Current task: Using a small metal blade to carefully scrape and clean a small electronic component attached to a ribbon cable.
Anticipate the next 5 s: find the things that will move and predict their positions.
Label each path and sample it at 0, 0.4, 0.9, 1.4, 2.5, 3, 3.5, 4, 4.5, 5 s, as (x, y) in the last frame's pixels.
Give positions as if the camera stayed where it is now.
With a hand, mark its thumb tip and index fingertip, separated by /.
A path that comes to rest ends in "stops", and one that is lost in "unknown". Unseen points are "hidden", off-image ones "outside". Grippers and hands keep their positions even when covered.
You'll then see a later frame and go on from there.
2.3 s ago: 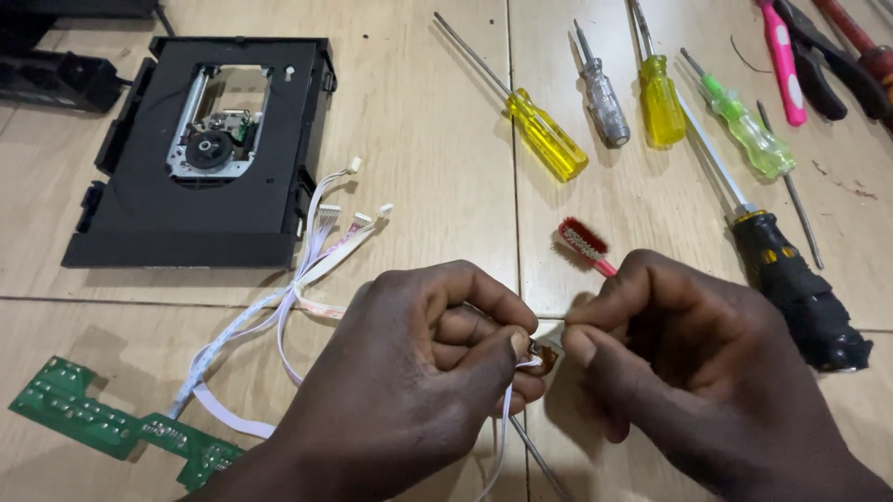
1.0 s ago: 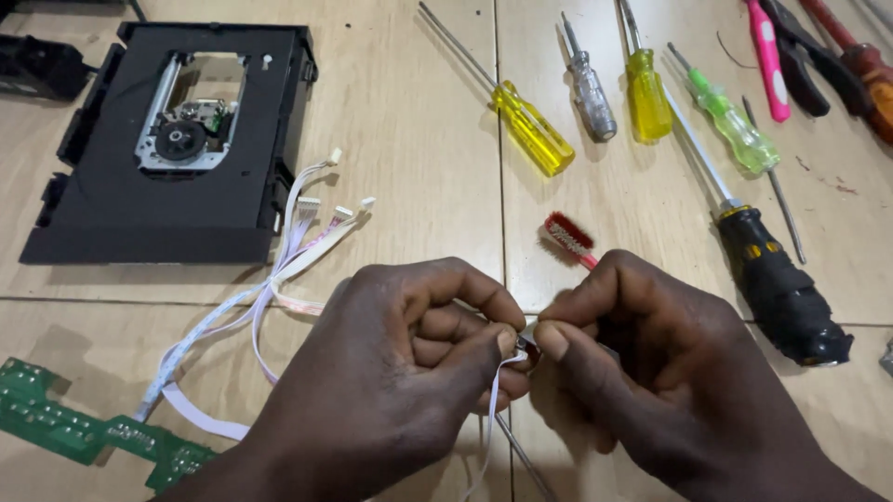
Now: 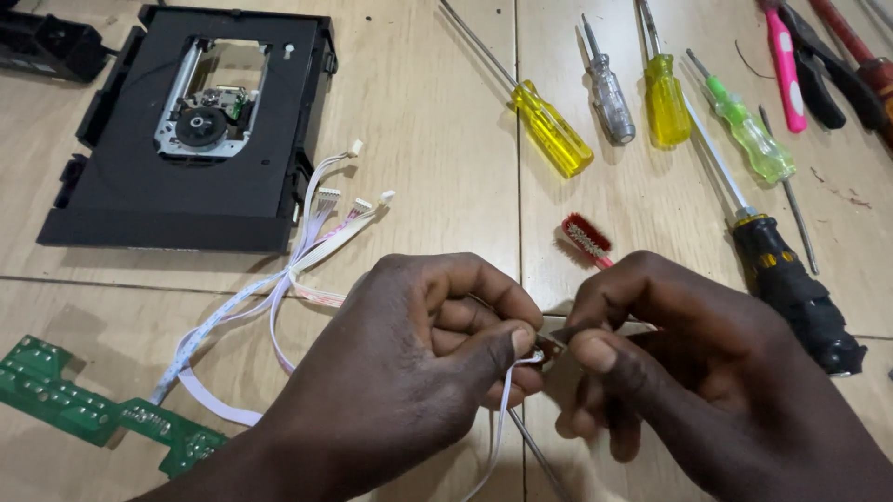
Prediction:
small metal blade: (555, 340) (561, 336) (552, 328) (548, 336) (544, 342) (545, 336) (544, 341) (548, 342) (552, 337) (569, 318)
left hand: (536, 331)/(545, 340) (537, 332)/(540, 336) (516, 328)/(525, 334) (517, 328)/(528, 330) (524, 331)/(537, 343) (522, 328)/(532, 341) (520, 329)/(531, 339) (532, 338)/(539, 344) (536, 338)/(541, 345) (532, 330)/(533, 338)
right hand: (576, 340)/(567, 351) (564, 350)/(553, 342) (575, 336)/(565, 343) (561, 341)/(559, 353) (558, 342)/(543, 355) (565, 325)/(537, 349) (556, 340)/(538, 351) (565, 335)/(542, 343) (578, 318)/(563, 344) (590, 314)/(569, 320)

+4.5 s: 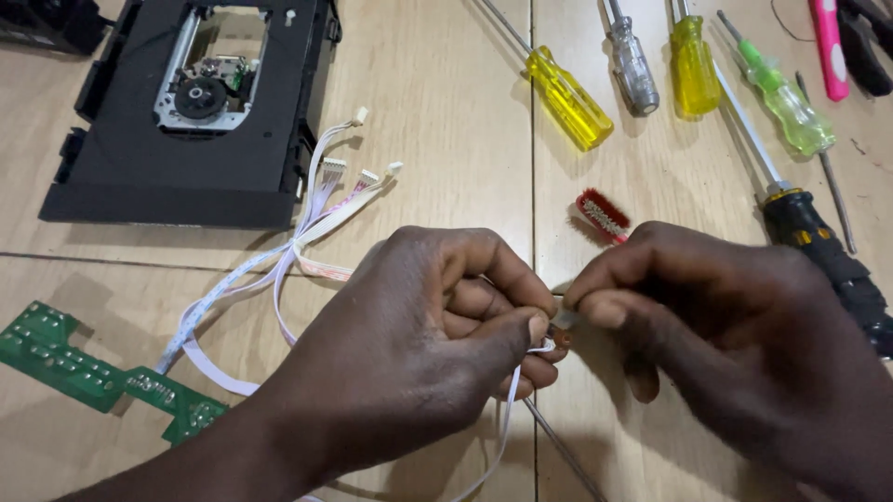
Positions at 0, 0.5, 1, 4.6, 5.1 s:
small metal blade: (565, 318) (583, 298) (574, 306) (573, 341) (562, 323)
left hand: (548, 319)/(553, 327) (544, 311)/(545, 319) (534, 311)/(542, 322) stops
right hand: (593, 298)/(577, 326) (606, 295)/(583, 300) (597, 301)/(567, 313) (748, 342)/(787, 341) (577, 336)/(597, 350)

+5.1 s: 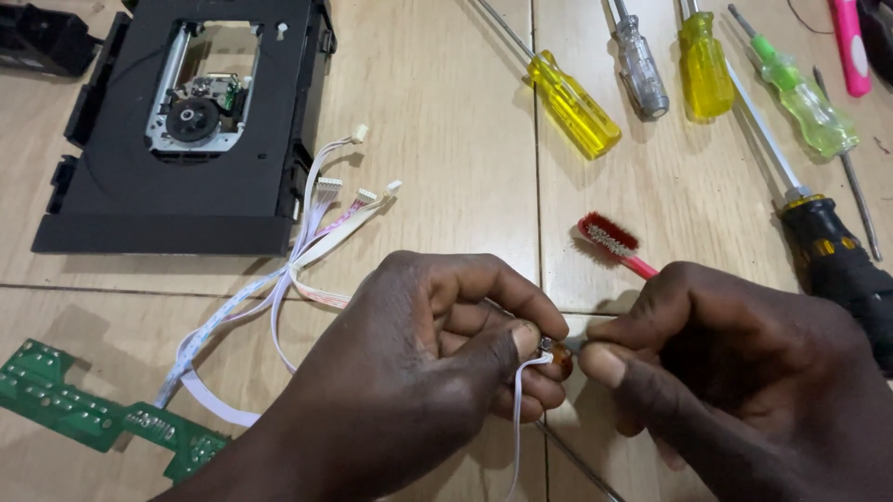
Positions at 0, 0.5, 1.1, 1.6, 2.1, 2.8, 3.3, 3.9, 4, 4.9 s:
small metal blade: (575, 344) (569, 347) (569, 351) (566, 351) (567, 354) stops

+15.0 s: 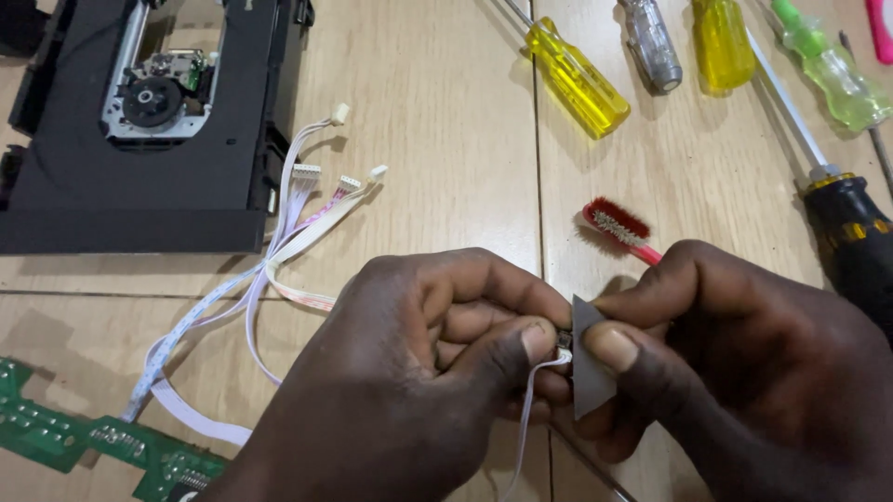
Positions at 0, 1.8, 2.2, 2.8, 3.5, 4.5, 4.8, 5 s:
small brown switch board on a thin ribbon cable: (564, 350) (559, 384) (559, 396) (567, 388) (566, 387) (566, 389) (567, 390) (562, 382)
small metal blade: hidden hidden (600, 405) (657, 356) hidden hidden (605, 352) (593, 374)
left hand: (549, 324)/(581, 345) (556, 349)/(582, 374) (553, 364)/(568, 390) (564, 352)/(566, 368) (559, 355)/(571, 366) (556, 357)/(568, 371) (568, 361)/(570, 373) (554, 348)/(568, 367)

